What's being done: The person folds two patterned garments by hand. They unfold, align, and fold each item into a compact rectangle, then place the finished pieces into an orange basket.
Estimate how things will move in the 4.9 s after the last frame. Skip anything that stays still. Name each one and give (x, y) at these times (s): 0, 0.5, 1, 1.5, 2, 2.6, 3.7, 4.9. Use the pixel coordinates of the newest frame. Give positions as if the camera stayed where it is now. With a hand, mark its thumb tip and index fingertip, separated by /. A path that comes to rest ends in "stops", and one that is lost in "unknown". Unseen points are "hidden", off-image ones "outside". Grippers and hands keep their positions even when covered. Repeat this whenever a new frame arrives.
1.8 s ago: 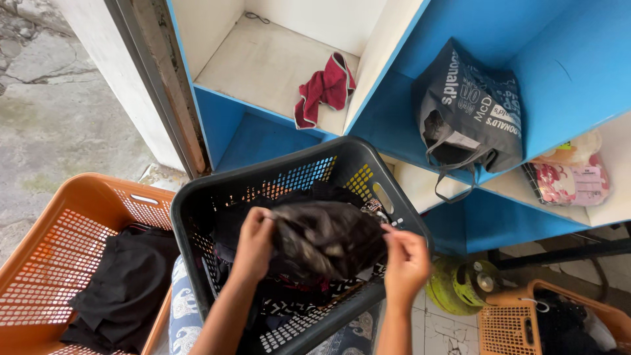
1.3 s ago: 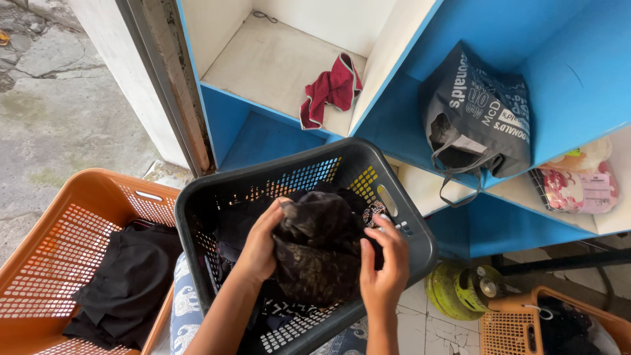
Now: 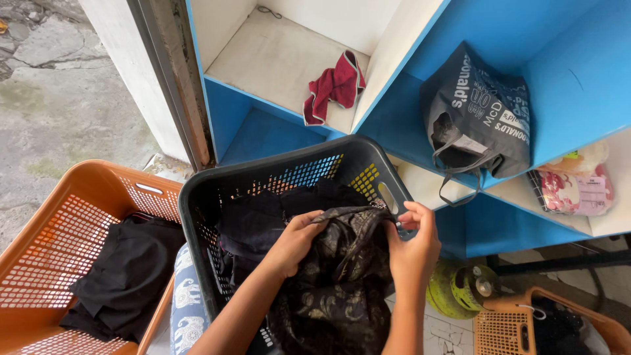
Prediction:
black and gold floral garment: (333, 271) (318, 240) (326, 242) (341, 236) (335, 236) (313, 214) (340, 237) (342, 267)
left hand: (328, 220)/(339, 222) (284, 193)/(306, 197) (267, 193)/(297, 197) (343, 257)/(330, 238) (279, 212)/(287, 204) (296, 211)/(269, 184) (306, 186)/(294, 168) (332, 238)/(316, 207)
right hand: (387, 224)/(407, 210) (341, 266)/(345, 250) (348, 230)/(345, 227) (355, 237)/(351, 227) (378, 233)/(380, 228) (396, 226)/(383, 215) (379, 224)/(376, 228) (401, 228)/(399, 215)

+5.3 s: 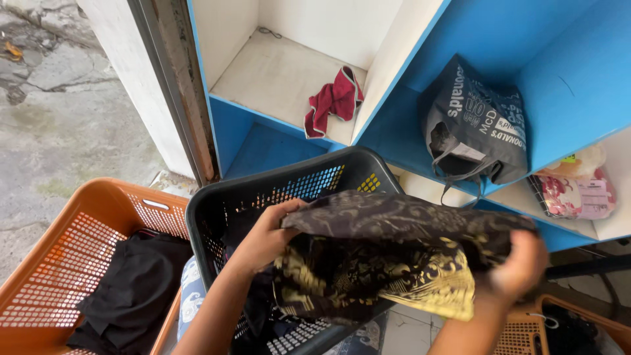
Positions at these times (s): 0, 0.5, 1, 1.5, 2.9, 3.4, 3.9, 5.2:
black and gold floral garment: (389, 251) (301, 258) (351, 262) (370, 256) (309, 238) (353, 251) (359, 242) (326, 230)
left hand: (305, 225)/(315, 206) (306, 206)/(321, 199) (313, 248)/(291, 196) (321, 267)/(333, 253) (268, 194)/(299, 196) (339, 268)/(318, 218) (306, 257)/(300, 213) (326, 253)/(329, 218)
right hand: (476, 214)/(484, 206) (350, 244)/(356, 218) (433, 221)/(410, 217) (429, 213)/(410, 203) (328, 252)/(335, 234) (395, 224)/(376, 216) (442, 220)/(430, 213) (336, 246)/(352, 214)

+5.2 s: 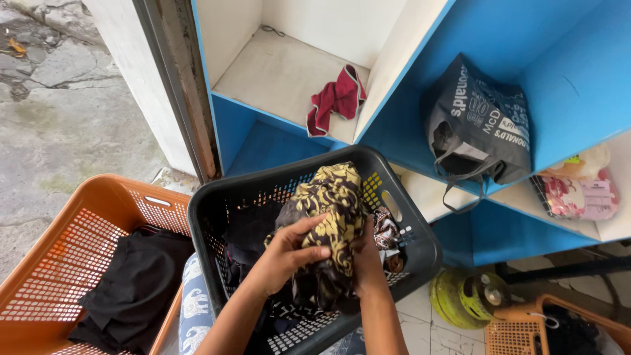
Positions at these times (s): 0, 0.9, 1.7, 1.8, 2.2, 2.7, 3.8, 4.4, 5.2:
black and gold floral garment: (325, 229) (355, 234) (350, 215) (355, 217) (350, 244) (363, 234) (318, 266) (325, 249) (330, 200)
left hand: (325, 252)/(328, 217) (329, 245)/(330, 241) (374, 245)/(362, 221) (362, 229)/(356, 214) (353, 216)/(314, 190) (289, 220)/(316, 193) (249, 340)/(267, 342) (286, 197)/(285, 211) (252, 168)/(255, 166)
right hand: (336, 245)/(352, 213) (466, 228)/(493, 187) (400, 232)/(428, 180) (402, 220)/(425, 183) (420, 231)/(430, 192) (478, 226)/(473, 200) outside/(386, 349) (421, 211)/(410, 212) (442, 207)/(438, 205)

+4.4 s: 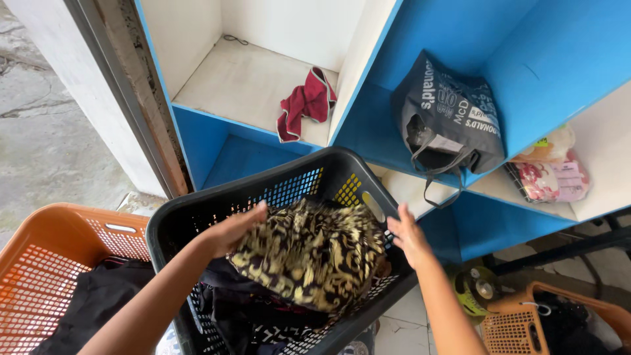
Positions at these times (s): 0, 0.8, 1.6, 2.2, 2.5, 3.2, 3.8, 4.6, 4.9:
black and gold floral garment: (311, 254) (304, 199) (298, 162) (260, 241) (264, 247) (217, 228) (206, 239) (211, 248) outside
left hand: (264, 203)/(266, 219) (225, 175)/(229, 174) (164, 139)/(173, 137) (265, 317)/(276, 250) (235, 304)/(266, 265) (211, 302)/(216, 287) (238, 313)/(229, 302) (227, 215)/(226, 201) (185, 341)/(148, 279)
right hand: (404, 206)/(394, 208) (424, 200)/(419, 198) (458, 207)/(469, 194) (327, 315)/(318, 255) (362, 275)/(350, 268) (215, 248)/(202, 255) (269, 284)/(246, 268) (296, 273)/(298, 260) (184, 290)/(190, 249)

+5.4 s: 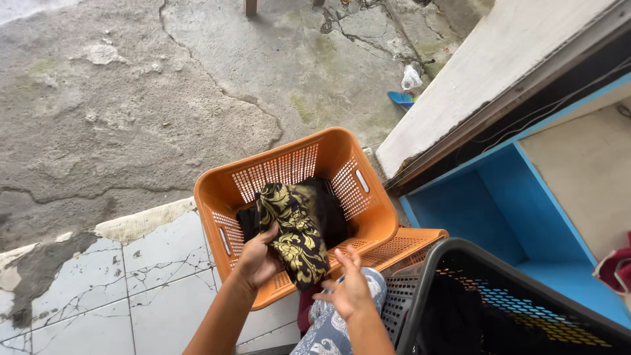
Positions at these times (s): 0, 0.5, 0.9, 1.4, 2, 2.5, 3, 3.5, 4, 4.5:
black and gold floral garment: (294, 232) outside stops
left hand: (274, 222)/(293, 222) (250, 203)/(238, 199) (262, 191)/(236, 163) outside outside outside outside unknown
right hand: (337, 250)/(345, 244) (299, 226)/(320, 219) (299, 209)/(315, 181) (497, 353)/(498, 338) outside unknown

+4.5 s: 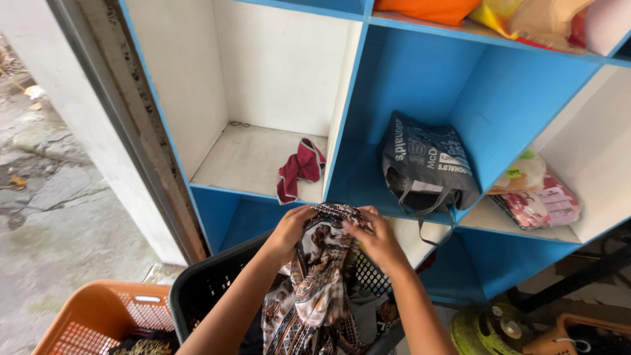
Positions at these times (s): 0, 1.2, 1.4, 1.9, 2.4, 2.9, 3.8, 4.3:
brown, white and orange patterned garment: (315, 286) (324, 290) (320, 285) (318, 266) (330, 270) (328, 274) (291, 297) (324, 298)
left hand: (314, 211)/(323, 212) (337, 252)/(344, 235) (322, 227)/(325, 221) (304, 219)/(297, 216) (333, 254)/(318, 234) (288, 208)/(304, 218) (296, 225)/(305, 226) (325, 255)/(313, 239)
right hand: (340, 223)/(344, 222) (357, 227)/(349, 224) (364, 204)/(377, 189) (367, 224)/(357, 236) (369, 203)/(359, 210) (397, 212)/(392, 212) (305, 265)/(305, 263) (366, 228)/(357, 226)

